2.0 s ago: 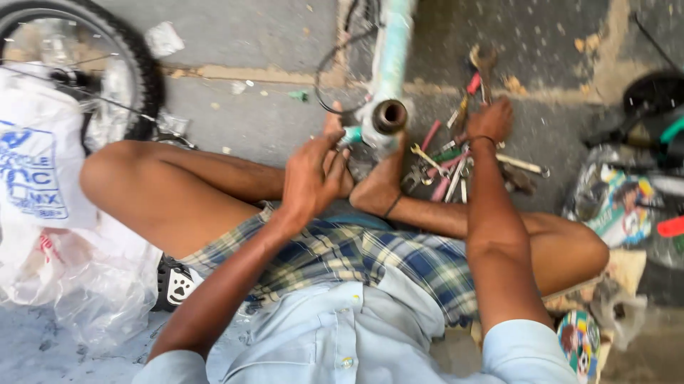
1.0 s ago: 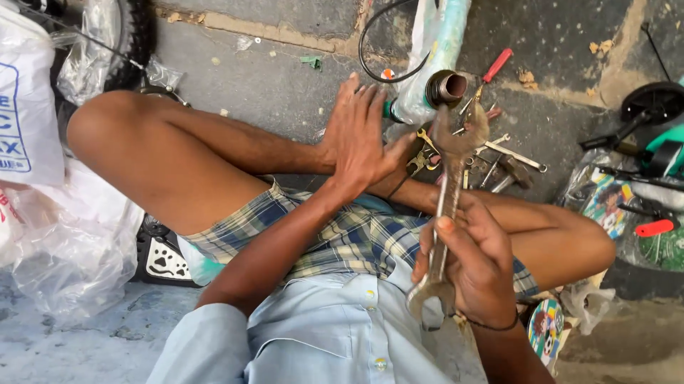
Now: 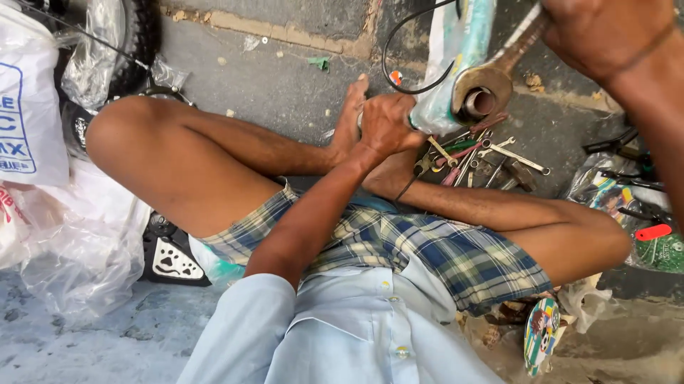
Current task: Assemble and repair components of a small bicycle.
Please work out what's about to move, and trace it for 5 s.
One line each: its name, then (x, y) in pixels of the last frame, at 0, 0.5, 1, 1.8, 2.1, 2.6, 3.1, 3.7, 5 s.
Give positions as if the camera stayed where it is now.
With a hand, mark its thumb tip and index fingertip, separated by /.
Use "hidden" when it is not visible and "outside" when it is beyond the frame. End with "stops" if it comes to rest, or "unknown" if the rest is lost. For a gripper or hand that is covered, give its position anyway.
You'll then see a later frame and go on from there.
large open-ended spanner: (518, 45) (514, 97) (483, 106) (489, 142) (492, 157) stops
teal bicycle frame with fork: (462, 53) (508, 54) (524, 3) (520, 30) (535, 30) (487, 53) (503, 56) (505, 27) (521, 45)
dark headset locknut: (478, 101) hidden hidden (490, 78) (507, 89) (490, 110) (474, 116) (497, 104) hidden
left hand: (426, 125)/(410, 113) (504, 157)/(499, 97) (468, 94)/(496, 79) (461, 102)/(448, 74) (447, 118)/(443, 87) (442, 137)/(431, 97) (446, 140)/(436, 105) (447, 134)/(436, 101) (513, 113)/(568, 42)
right hand: (538, 23)/(551, 17) (500, 111)/(500, 117) (470, 122)/(469, 122) (507, 78)/(521, 70) (505, 122)/(521, 72) (486, 131)/(514, 104) (502, 138)/(481, 110) (624, 83)/(610, 61) (598, 98)/(599, 93)

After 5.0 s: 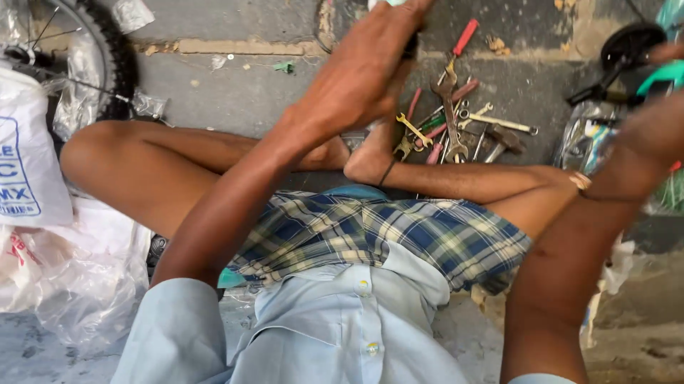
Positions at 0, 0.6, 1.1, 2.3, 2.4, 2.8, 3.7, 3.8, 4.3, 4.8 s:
large open-ended spanner: (450, 117) (450, 117) (450, 117) (450, 117) (450, 117) (450, 117) hidden hidden hidden (641, 218)
teal bicycle frame with fork: (387, 4) (392, 12) outside outside outside outside stops
steel rod tool with socket end: hidden hidden hidden hidden hidden hidden (509, 74) (556, 91) (421, 34) (422, 87)
left hand: (412, 70)/outside (435, 26)/(404, 13) (438, 29)/(396, 31) (407, 13)/(360, 27) (417, 9)/(365, 26) (507, 99)/(493, 75) (519, 91)/(525, 75) (548, 109)/(565, 89) (419, 103)/(438, 54) (426, 106)/(430, 73)
right hand: (535, 47)/(536, 42) (457, 110)/(459, 108) (450, 121)/(461, 104) (423, 188)/(434, 186) (429, 185)/(437, 184) (480, 148)/(493, 139) (452, 116)/(464, 102) (444, 121)/(455, 109) (466, 225)/(472, 215) (530, 276)/(526, 266)

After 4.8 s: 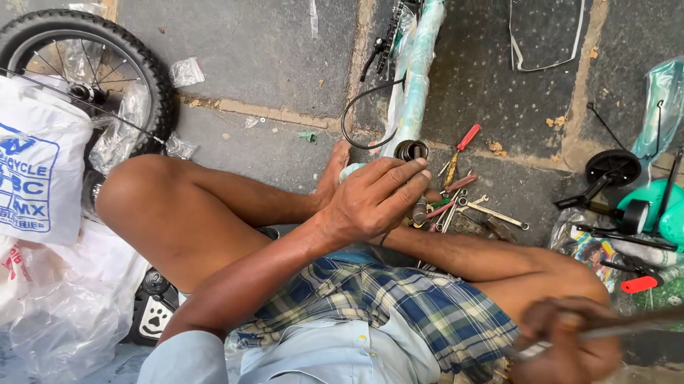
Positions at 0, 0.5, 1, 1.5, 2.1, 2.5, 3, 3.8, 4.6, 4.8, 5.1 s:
large open-ended spanner: (609, 329) (495, 317) (481, 318) (471, 312) (413, 270) (438, 330) (424, 264) (432, 263) (434, 270) (452, 351) (436, 345)
steel rod tool with socket end: (419, 184) (416, 225) (402, 229) (412, 226) (412, 222) (413, 219) (412, 220) (414, 214) (414, 211) (406, 214) (406, 218)
left hand: (421, 198)/(427, 173) (409, 206)/(418, 186) (424, 206)/(415, 185) (414, 202)/(416, 183) (415, 201)/(415, 182) (410, 200)/(413, 174) (409, 205)/(417, 178) (415, 198)/(416, 176) (420, 192)/(418, 173) (421, 193)/(415, 174) (417, 198)/(419, 179)
right hand: (506, 373)/(502, 361) (431, 302)/(442, 300) (414, 287)/(418, 283) (422, 293)/(422, 282) (412, 275)/(420, 274) (419, 302)/(426, 290) (424, 268)/(433, 262) (425, 262)/(436, 265) (422, 261)/(429, 263) (426, 302)/(431, 297) (422, 307)/(432, 297)

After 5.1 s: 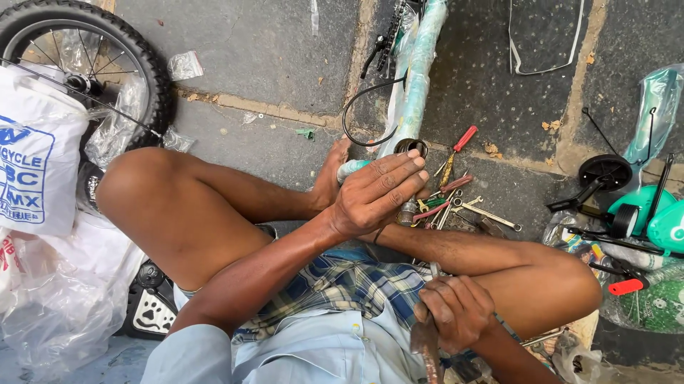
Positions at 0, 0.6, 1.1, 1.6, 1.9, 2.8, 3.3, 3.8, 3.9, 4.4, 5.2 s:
large open-ended spanner: (430, 336) (481, 296) (487, 252) (429, 262) (416, 260) (462, 238) (433, 207) (421, 193) stops
teal bicycle frame with fork: (416, 91) (416, 91) (416, 91) (416, 91) (416, 91) (416, 91) (421, 71) (421, 83) (427, 86) (431, 73) (414, 92)
dark headset locknut: (411, 149) (411, 149) (411, 149) (411, 149) (411, 149) (411, 149) (411, 149) (413, 143) (417, 142) (414, 131) (412, 137)
steel rod tool with socket end: (407, 209) (400, 243) (423, 214) (422, 205) (422, 205) (426, 222) hidden hidden hidden hidden hidden
left hand: (419, 191)/(422, 172) (423, 225)/(424, 203) (436, 203)/(438, 180) (425, 186)/(435, 169) (424, 187)/(434, 170) (449, 229)/(450, 207) (437, 151)/(428, 113) (377, 175)/(376, 143) (386, 174)/(379, 138) (392, 167)/(384, 140) (375, 121)/(387, 107)
right hand: (418, 298)/(429, 288) (446, 265)/(451, 240) (461, 252)/(450, 238) (423, 254)/(430, 247) (417, 257)/(426, 255) (444, 217)/(464, 195) (441, 164)/(458, 159) (404, 168)/(400, 130) (406, 164)/(406, 127) (415, 141)/(410, 115) (416, 147)/(419, 126)

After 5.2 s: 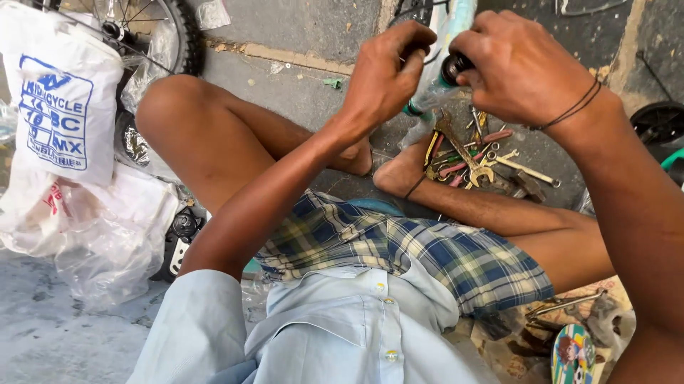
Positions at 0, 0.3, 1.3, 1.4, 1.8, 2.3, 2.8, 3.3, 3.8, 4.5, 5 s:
teal bicycle frame with fork: (460, 19) (451, 25) (423, 89) (425, 88) (428, 47) stops
dark headset locknut: (457, 66) (454, 59) (445, 145) (446, 145) (475, 148) (403, 162) (422, 166) (441, 156) (465, 142) (487, 198) (481, 194)
green basket in plastic wrap: (252, 267) (252, 267) (252, 267) (252, 267) (252, 267) (252, 267) (252, 267) (207, 243) hidden (407, 222) (406, 219)
left hand: (416, 51)/(429, 33) (414, 53)/(441, 12) (448, 66)/(469, 33) (446, 57)/(474, 22) (439, 55)/(437, 40) (397, 166)/(399, 157) (245, 112)/(229, 86) (205, 193)/(196, 200) outside (322, 194)/(335, 180) (354, 210)/(357, 203)
right hand: (463, 75)/(467, 50) (454, 65)/(470, 43) (437, 144)/(440, 136) (438, 145)/(442, 136) (458, 156)/(473, 137) (403, 170)/(409, 142) (403, 179)/(411, 155) (443, 176)/(458, 155) (463, 152)/(481, 122) (486, 208)/(488, 187) (485, 203)/(490, 181)

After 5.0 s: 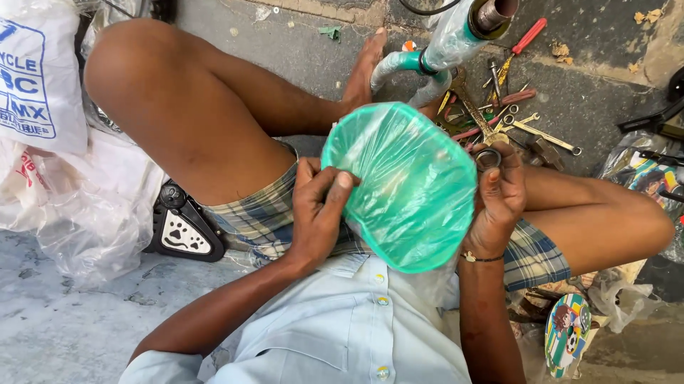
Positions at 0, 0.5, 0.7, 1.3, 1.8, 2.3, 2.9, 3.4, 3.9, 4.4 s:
dark headset locknut: (488, 159) (498, 164) (503, 151) (546, 73) (535, 72) (559, 57) (483, 33) (475, 38) (467, 43) (472, 39)
green basket in plastic wrap: (401, 187) (406, 202) (408, 206) (442, 166) (441, 163) (429, 162) (428, 169) (430, 173) (432, 171) (433, 169)
left hand: (341, 175)/(346, 167) (344, 149)/(332, 169) (366, 148)/(366, 132) (394, 97)/(399, 87) (398, 92)/(399, 68) (388, 93)/(392, 74) (391, 105)/(388, 82) (396, 108)/(391, 87) stops
right hand: (492, 170)/(500, 144) (508, 173)/(505, 150) (518, 163)/(514, 138) (555, 86)/(554, 58) (548, 79)/(550, 51) (549, 62)/(564, 38) (476, 68)/(472, 18) (459, 74)/outside (471, 42)/outside (492, 40)/outside

